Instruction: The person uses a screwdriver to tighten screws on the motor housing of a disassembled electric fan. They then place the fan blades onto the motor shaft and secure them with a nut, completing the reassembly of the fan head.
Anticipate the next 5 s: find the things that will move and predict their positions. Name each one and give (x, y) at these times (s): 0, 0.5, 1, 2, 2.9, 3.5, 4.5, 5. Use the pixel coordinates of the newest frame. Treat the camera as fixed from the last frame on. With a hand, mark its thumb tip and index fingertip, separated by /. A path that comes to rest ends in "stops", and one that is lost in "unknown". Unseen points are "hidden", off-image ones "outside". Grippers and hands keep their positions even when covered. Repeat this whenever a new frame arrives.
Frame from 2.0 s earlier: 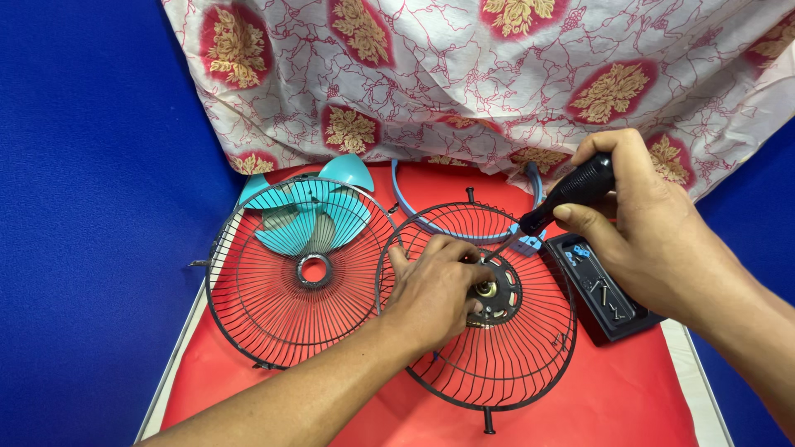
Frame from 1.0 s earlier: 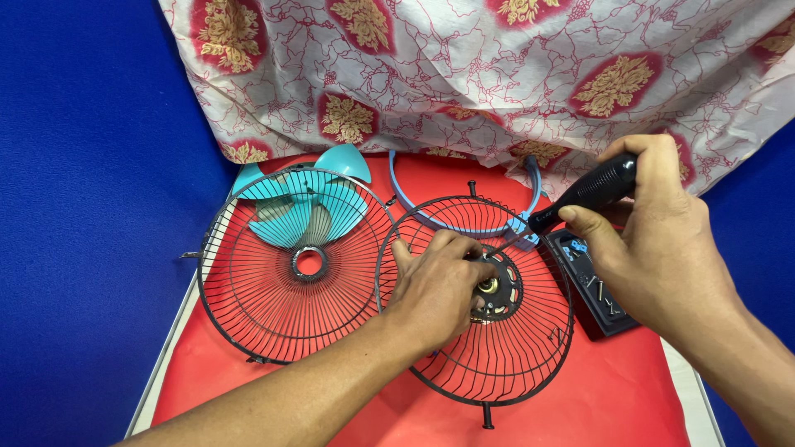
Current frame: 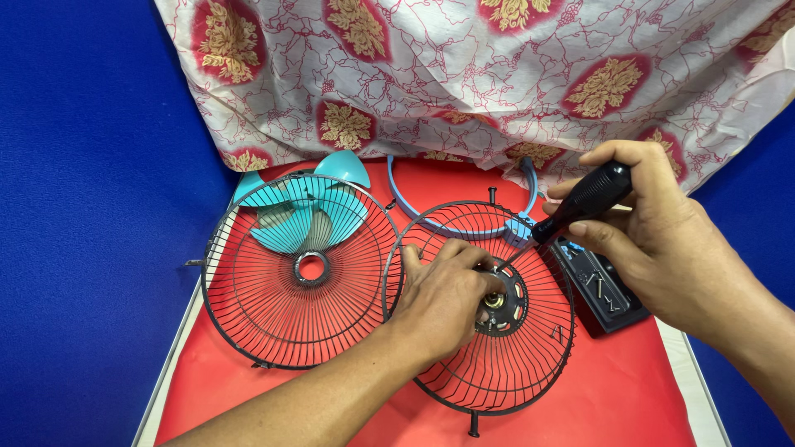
left hand: (476, 314)/(500, 293) (478, 311)/(501, 291) (478, 317)/(497, 291) (469, 314)/(486, 285) stops
right hand: (581, 221)/(592, 161) (574, 221)/(608, 159) (577, 235)/(599, 174) (572, 226)/(611, 170) (566, 219)/(584, 171) (563, 219)/(596, 162) (566, 220)/(595, 164) (557, 219)/(593, 169)

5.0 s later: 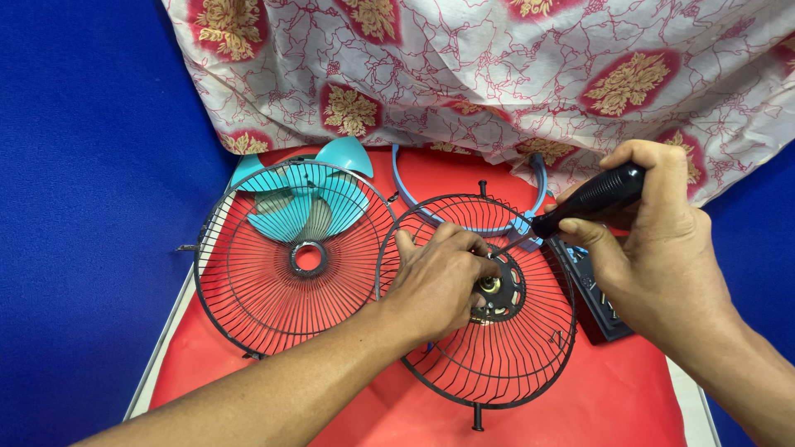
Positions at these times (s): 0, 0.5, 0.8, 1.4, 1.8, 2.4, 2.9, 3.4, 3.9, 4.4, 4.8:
black-handled screwdriver: (576, 207) (624, 220) (639, 274) (623, 275) (612, 274) (608, 269) (611, 267) (602, 259) (613, 261) (620, 270) (617, 256)
left hand: (473, 306)/(495, 279) (477, 307)/(498, 277) (476, 305)/(496, 278) (478, 306)/(496, 276) (478, 307)/(496, 279) (483, 307)/(497, 277) (479, 303)/(496, 273) (480, 303)/(497, 274) (481, 298)/(493, 267) (487, 319)/(502, 287) (480, 297)/(488, 258)
right hand: (572, 218)/(614, 168) (621, 224)/(682, 175) (640, 282)/(704, 238) (623, 290)/(679, 240) (618, 290)/(664, 232) (619, 277)/(649, 202) (645, 268)/(653, 182) (639, 251)/(632, 182) (631, 265)/(651, 203) (624, 273)/(651, 194) (642, 268)/(664, 188)

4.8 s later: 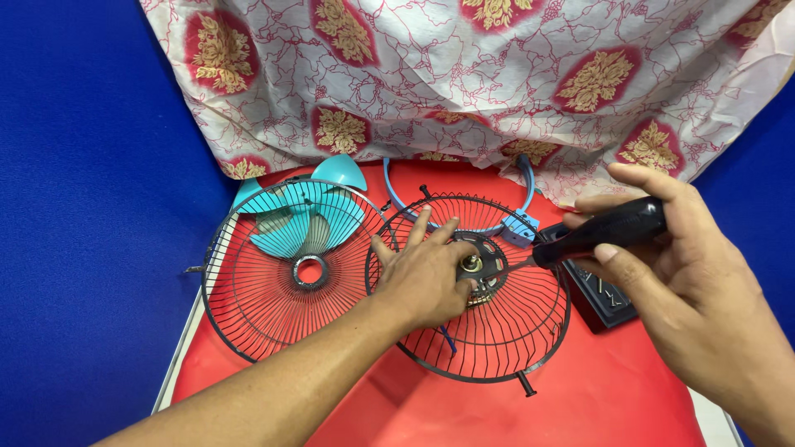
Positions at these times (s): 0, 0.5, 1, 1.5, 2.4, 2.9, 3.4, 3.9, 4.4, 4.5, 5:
black-handled screwdriver: (580, 240) (579, 235) (577, 228) (571, 223) (566, 217) (573, 225) (571, 224) (566, 218) (574, 220) stops
right hand: (603, 249)/(613, 173) (608, 239)/(612, 164) (587, 225)/(593, 155) (583, 217)/(593, 168) (583, 186)/(567, 142) (586, 205)/(588, 177) (589, 212)/(594, 182) (581, 200)/(583, 139) (603, 198)/(589, 149) (593, 200)/(594, 143) (601, 196)/(581, 154)

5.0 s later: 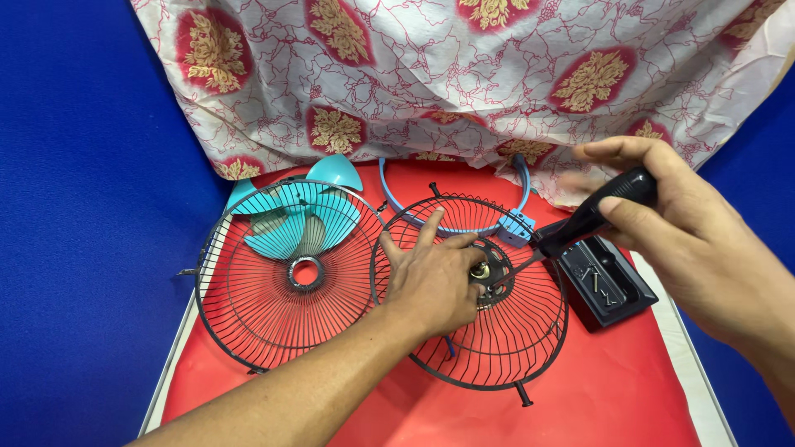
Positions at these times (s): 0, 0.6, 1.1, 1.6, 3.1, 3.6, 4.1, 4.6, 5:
black-handled screwdriver: (580, 223) (575, 222) (579, 224) (597, 232) (611, 343) (602, 302) (588, 302) (583, 293) (572, 263)
wire fan grille with motor: (477, 278) (475, 277) (477, 283) (476, 276) (512, 231) (486, 258) (477, 274) (474, 283) (473, 283)
left hand: (466, 295)/(480, 265) (469, 295)/(478, 261) (471, 302)/(482, 272) (473, 295)/(478, 262) (479, 207)/(487, 204) (466, 260)/(474, 260) (456, 275)/(468, 272) (444, 281)/(456, 282) (370, 261)/(423, 281)
right hand: (603, 197)/(583, 155) (588, 207)/(575, 150) (589, 195)/(587, 157) (623, 218)/(643, 186) (584, 270)/(565, 278) (556, 252)/(562, 256) (537, 255)/(538, 260) (524, 257)/(531, 265) (524, 249)/(533, 250)

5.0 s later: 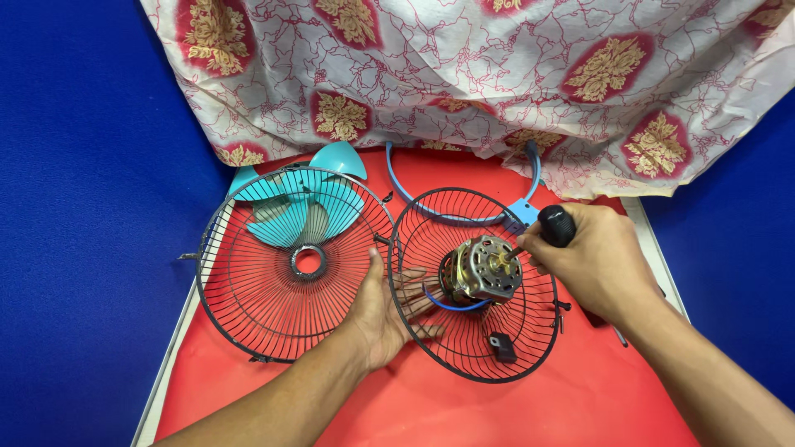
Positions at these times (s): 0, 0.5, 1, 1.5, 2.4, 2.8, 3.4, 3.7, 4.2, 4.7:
black-handled screwdriver: (576, 258) (540, 263) (575, 274) (589, 278) (600, 299) (581, 285) (549, 276) (548, 282) (544, 284) (575, 292)
wire fan grille with motor: (475, 277) (473, 280) (478, 277) (476, 272) (486, 246) (471, 260) (462, 271) (461, 273) (463, 278) (470, 280)
left hand: (372, 252)/(424, 273) (408, 262)/(427, 284) (393, 239)/(452, 271) (393, 232)/(445, 265) (452, 223)/(478, 229) (408, 230)/(437, 246) (397, 250)/(429, 266) (396, 257)/(432, 269) (395, 262)/(427, 274) (390, 271)/(401, 280)
right hand: (528, 244)/(537, 245) (509, 256)/(520, 252) (530, 237)/(533, 246) (538, 239)/(538, 245) (552, 259)/(549, 258) (532, 258)/(529, 253) (504, 258)/(505, 256) (500, 263)/(503, 261) (498, 269)/(499, 268) (532, 267)/(529, 253)

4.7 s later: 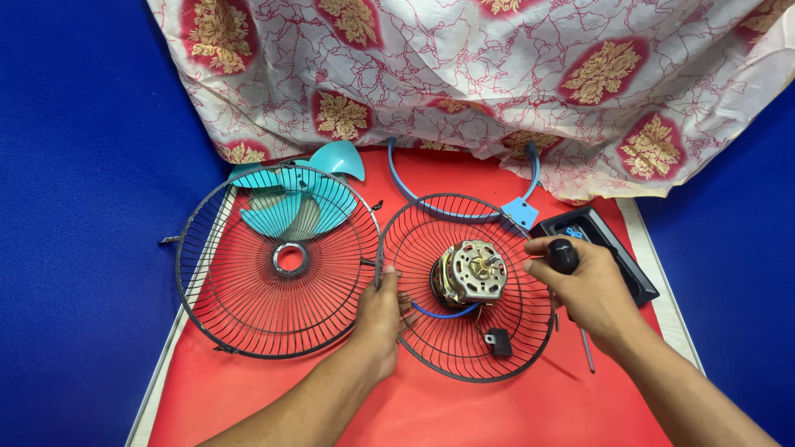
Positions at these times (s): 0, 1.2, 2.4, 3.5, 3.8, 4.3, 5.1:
black-handled screwdriver: (573, 293) (606, 348) (611, 349) (603, 342) (587, 320) (591, 319) (586, 278)
wire fan grille with motor: (468, 279) (480, 285) (480, 290) (480, 299) (471, 290) (473, 286) (478, 288)
wire fan grille with open center ring: (289, 258) (314, 269) (321, 277) (318, 284) (303, 287) (300, 292) (285, 299)
left hand: (389, 269)/(399, 279) (427, 303)/(402, 308) (368, 328)/(372, 313) (351, 357)/(365, 333) (342, 367)/(348, 339) (361, 371)/(353, 322) (340, 253)/(324, 227)
right hand: (530, 267)/(527, 253) (572, 306)/(567, 294) (567, 319)/(561, 314) (568, 311)/(561, 298) (551, 289)/(546, 276) (552, 286)/(550, 279) (547, 250)/(550, 239)

